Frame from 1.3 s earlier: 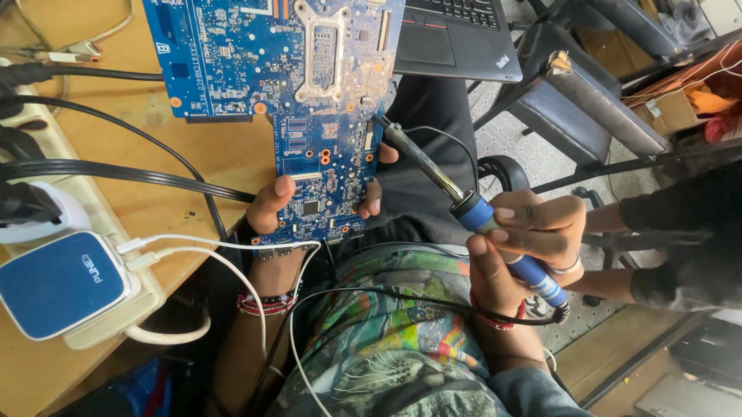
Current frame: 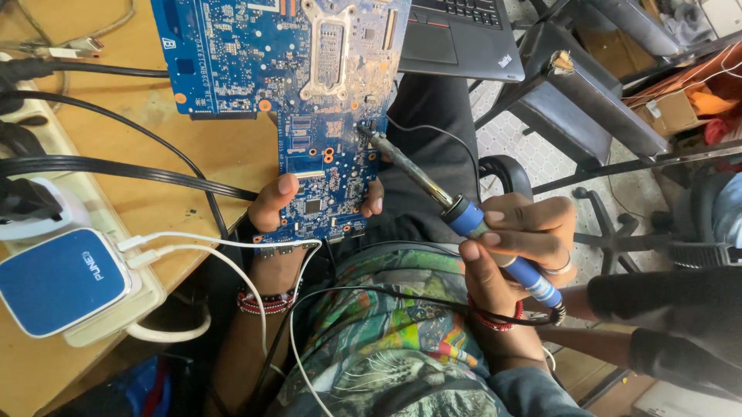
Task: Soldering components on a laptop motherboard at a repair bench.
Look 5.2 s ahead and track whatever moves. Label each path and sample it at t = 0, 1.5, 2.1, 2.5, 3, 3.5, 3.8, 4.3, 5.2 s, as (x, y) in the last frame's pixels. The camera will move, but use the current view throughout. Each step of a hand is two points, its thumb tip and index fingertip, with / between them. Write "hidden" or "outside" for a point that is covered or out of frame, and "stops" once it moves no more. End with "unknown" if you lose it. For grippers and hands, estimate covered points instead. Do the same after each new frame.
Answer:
blue laptop motherboard: (301, 96) (304, 98) (306, 99) (304, 98) (303, 94) (301, 92) (302, 90) (297, 90) (284, 88)
blue-handled soldering iron: (460, 214) (465, 214) (463, 210) (462, 211) (461, 209) (459, 208) (461, 207) (459, 204) (433, 219)
left hand: (282, 187)/(381, 150) (290, 171)/(384, 147) (298, 186)/(384, 139) (305, 180)/(385, 149) (312, 175)/(386, 156) (307, 176)/(392, 160) (298, 177)/(390, 156) (300, 180)/(369, 132) (290, 173)/(358, 116)
right hand: (468, 244)/(492, 242) (457, 243)/(482, 242) (462, 238)/(488, 238) (460, 240)/(485, 240) (464, 238)/(489, 241) (462, 235)/(488, 238) (461, 236)/(488, 240) (458, 229)/(481, 239) (440, 254)/(438, 263)

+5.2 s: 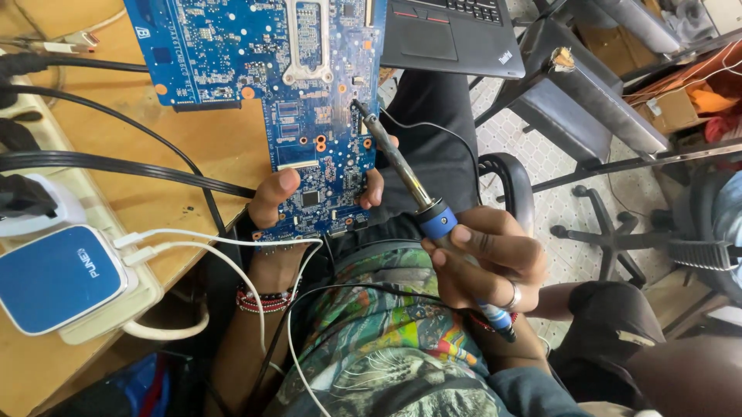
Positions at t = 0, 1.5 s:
blue-handled soldering iron: (435, 217) (455, 206)
left hand: (292, 169)/(359, 112) (271, 174)/(364, 129)
right hand: (441, 251)/(440, 261) (464, 228)/(482, 244)

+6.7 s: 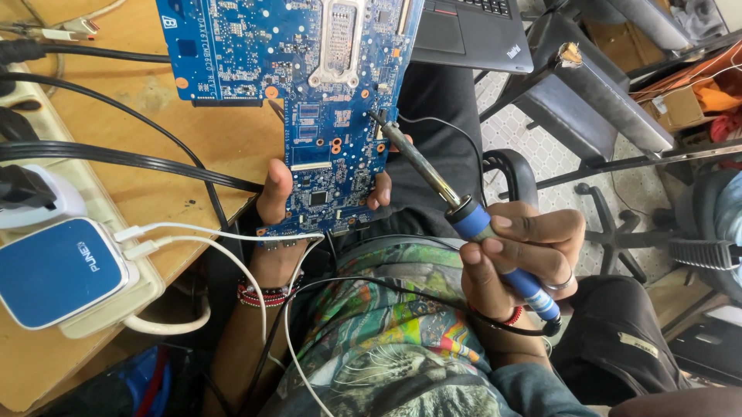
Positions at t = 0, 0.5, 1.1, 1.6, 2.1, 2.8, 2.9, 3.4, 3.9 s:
blue-handled soldering iron: hidden hidden (468, 220) (488, 209) (487, 189) (499, 190) (499, 186) (524, 154) (516, 149)
left hand: (269, 156)/(377, 109) (273, 164)/(370, 108) (274, 161)/(378, 112) (268, 156)/(381, 113) (274, 160)/(391, 122) (277, 168)/(379, 117) stops

